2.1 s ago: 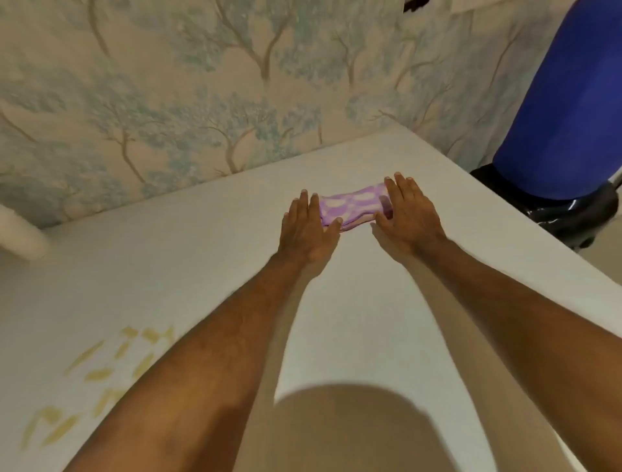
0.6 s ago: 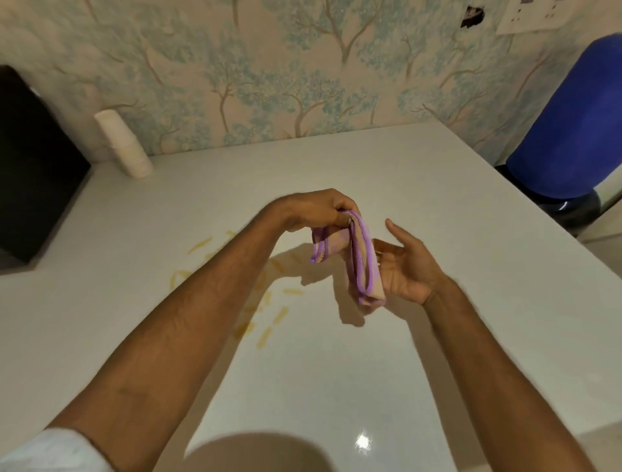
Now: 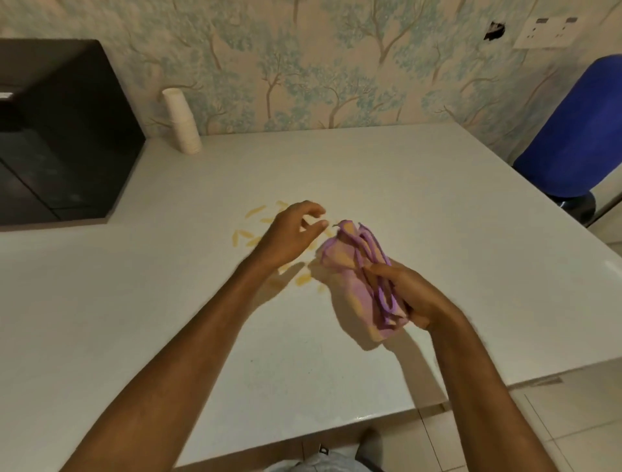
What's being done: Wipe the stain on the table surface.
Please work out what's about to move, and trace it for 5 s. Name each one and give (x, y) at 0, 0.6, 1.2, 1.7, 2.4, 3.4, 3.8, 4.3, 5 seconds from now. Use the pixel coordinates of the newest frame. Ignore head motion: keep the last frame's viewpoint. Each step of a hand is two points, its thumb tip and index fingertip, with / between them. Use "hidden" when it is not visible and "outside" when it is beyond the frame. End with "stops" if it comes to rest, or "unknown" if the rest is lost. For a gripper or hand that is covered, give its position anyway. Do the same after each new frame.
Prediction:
purple and white checkered rag: (363, 278) (371, 290) (281, 308) (337, 254) (353, 231) (277, 205) (262, 287) (290, 228) (354, 260)
left hand: (320, 227)/(319, 219) (215, 293)/(200, 278) (213, 294)/(195, 278) (214, 295)/(196, 279) (213, 293)/(196, 279) (214, 293)/(196, 280) (213, 293)/(196, 280) (213, 295)/(195, 280) (213, 299)/(195, 285)
right hand: (370, 268)/(355, 260) (353, 294)/(360, 273) (274, 318)/(272, 291) (323, 261)/(325, 239) (332, 236)/(335, 220) (258, 216)/(261, 205) (260, 295)/(255, 275) (275, 236)/(286, 227) (330, 267)/(344, 260)

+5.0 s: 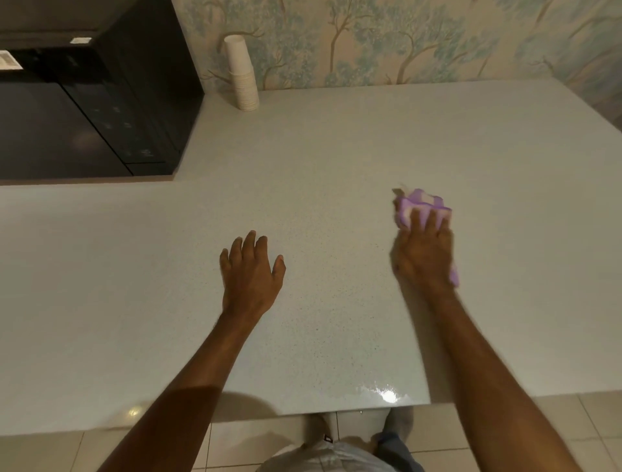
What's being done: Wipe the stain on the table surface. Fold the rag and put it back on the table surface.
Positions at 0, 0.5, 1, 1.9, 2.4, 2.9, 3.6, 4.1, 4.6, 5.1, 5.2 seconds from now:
purple and white checkered rag: (425, 229) (376, 319) (463, 235) (328, 152) (342, 203) (260, 168) (384, 213) (413, 272) (441, 219) (392, 274) (394, 273)
left hand: (277, 258)/(259, 241) (277, 252)/(260, 236) (277, 254)/(259, 236) (278, 250)/(261, 240) (277, 250)/(260, 237) (277, 250)/(260, 236) (277, 251)/(260, 236) (274, 255)/(258, 239) (275, 256)/(259, 239) (295, 245)/(283, 229) (328, 240)/(319, 224)
right hand: (398, 234)/(411, 227) (363, 332)/(363, 298) (448, 236)/(450, 222) (315, 160)/(322, 149) (341, 204)/(336, 195) (247, 179)/(249, 160) (359, 222)/(369, 211) (405, 282)/(406, 262) (420, 230)/(423, 220) (414, 275)/(399, 251) (448, 261)/(436, 241)

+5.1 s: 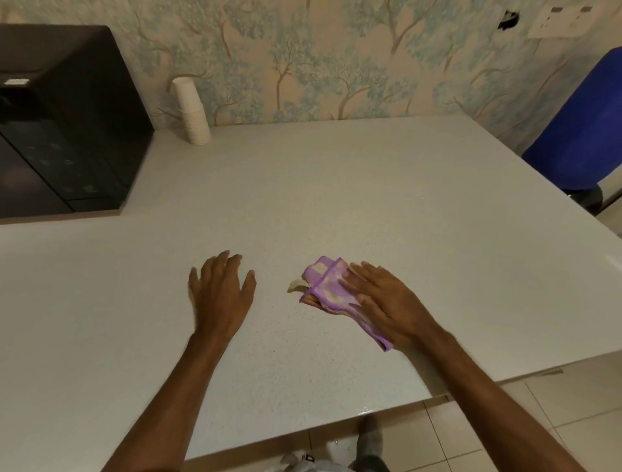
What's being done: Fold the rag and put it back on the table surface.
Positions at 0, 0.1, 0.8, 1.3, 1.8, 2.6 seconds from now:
purple and white checkered rag: (342, 296) (344, 295) (371, 307) (424, 249) (466, 155) (462, 143)
left hand: (249, 276)/(237, 262) (280, 269)/(271, 254) (359, 293)/(350, 276) (413, 228)/(409, 226) (444, 151)/(438, 153) (447, 138)/(437, 133)
right hand: (360, 294)/(346, 274) (388, 279)/(378, 262) (382, 320)/(399, 303) (451, 253)/(457, 248) (493, 141)/(507, 132) (481, 131)/(481, 131)

